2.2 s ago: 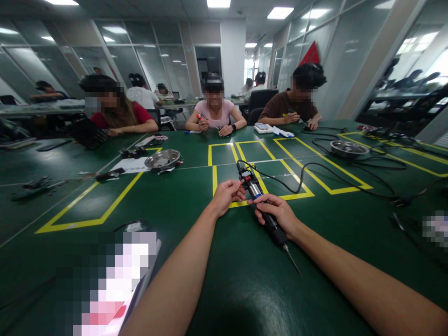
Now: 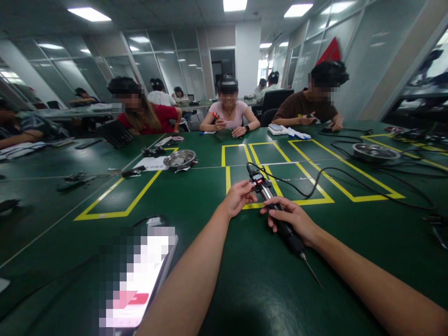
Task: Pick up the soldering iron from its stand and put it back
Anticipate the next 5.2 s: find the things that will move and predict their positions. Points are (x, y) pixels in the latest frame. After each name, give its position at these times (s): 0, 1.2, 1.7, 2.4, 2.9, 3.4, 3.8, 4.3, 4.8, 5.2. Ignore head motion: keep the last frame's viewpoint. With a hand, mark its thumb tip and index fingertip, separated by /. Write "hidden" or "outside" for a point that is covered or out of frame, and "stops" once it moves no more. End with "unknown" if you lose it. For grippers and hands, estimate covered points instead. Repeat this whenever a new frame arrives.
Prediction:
black corded soldering iron (electric screwdriver-like tool): (278, 214) (282, 213) (374, 176) (378, 176) (378, 179) (347, 179) (276, 208) (275, 209) (277, 210) (276, 206)
left hand: (254, 184)/(256, 185) (261, 186)/(263, 190) (261, 191)/(260, 187) (263, 191)/(263, 187) (264, 191)/(264, 188) (263, 189)/(263, 188) (246, 173)/(253, 183) (255, 181)/(251, 186) (253, 181)/(253, 184) (253, 180)/(254, 183)
right hand: (272, 213)/(267, 203) (279, 210)/(275, 204) (355, 177)/(347, 176) (376, 182)/(382, 185) (375, 184)/(381, 184) (334, 177)/(331, 174) (269, 202)/(263, 197) (271, 205)/(266, 199) (274, 205)/(270, 201) (274, 205)/(270, 200)

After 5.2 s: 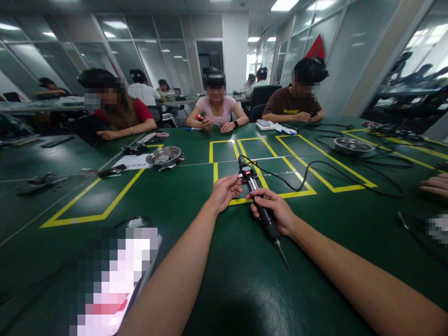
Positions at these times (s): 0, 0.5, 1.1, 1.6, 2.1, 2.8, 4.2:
black corded soldering iron (electric screwdriver-like tool): (260, 202) (260, 205) (261, 205) (260, 206) (263, 206) (266, 201) (359, 166)
right hand: (258, 201)/(254, 196) (257, 201)/(254, 197) (257, 203)/(255, 200) (258, 206)/(254, 201) (261, 198)/(257, 200) (262, 201)/(258, 194) (349, 167)/(349, 167)

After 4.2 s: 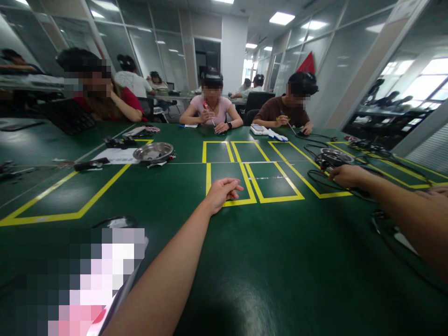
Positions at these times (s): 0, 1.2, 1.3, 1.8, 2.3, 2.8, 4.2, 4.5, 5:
black corded soldering iron (electric screwdriver-like tool): (343, 175) (249, 205) stops
left hand: (238, 182)/(240, 183) (233, 177)/(229, 183) (233, 177)/(229, 182) (232, 177)/(229, 180) (231, 178)/(231, 179) stops
right hand: (334, 176)/(334, 176) (246, 204)/(242, 199) stops

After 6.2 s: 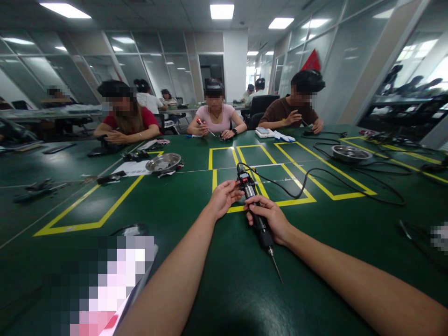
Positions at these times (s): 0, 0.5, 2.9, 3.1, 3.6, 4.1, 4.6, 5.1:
black corded soldering iron (electric screwdriver-like tool): (255, 207) (256, 210) (317, 178) (280, 187) (253, 210) stops
right hand: (251, 208)/(249, 203) (252, 209)/(249, 204) (316, 178)/(311, 174) (272, 186)/(271, 181) (250, 207)/(247, 203) stops

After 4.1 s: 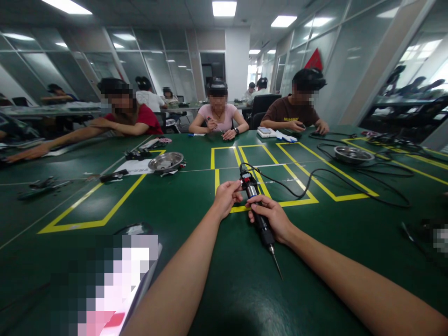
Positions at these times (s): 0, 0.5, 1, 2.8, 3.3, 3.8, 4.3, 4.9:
black corded soldering iron (electric screwdriver-like tool): (257, 208) (258, 208) (258, 207) (357, 176) (273, 197) (256, 208) stops
left hand: (241, 182)/(239, 186) (239, 181)/(239, 185) (241, 183)/(241, 185) (247, 188)/(246, 186) (236, 179)/(238, 183) (229, 175)/(237, 183) (237, 179)/(242, 182) (242, 181)/(241, 187)
right hand: (253, 207)/(251, 203) (255, 207)/(252, 202) (256, 207)/(253, 203) (357, 184)/(357, 184) (265, 193)/(263, 187) (253, 211)/(250, 205) (253, 206)/(250, 203) (257, 203)/(252, 202)

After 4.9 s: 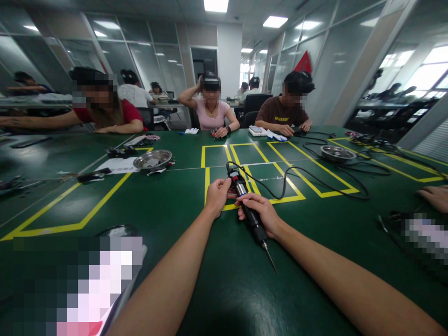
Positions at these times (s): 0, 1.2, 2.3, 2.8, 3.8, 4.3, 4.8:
right hand: (246, 201)/(241, 200) (248, 200)/(243, 199) (252, 195)/(244, 199) (250, 199)/(243, 200) (251, 199)/(248, 193) (258, 192)/(253, 196) (252, 195)/(252, 197)

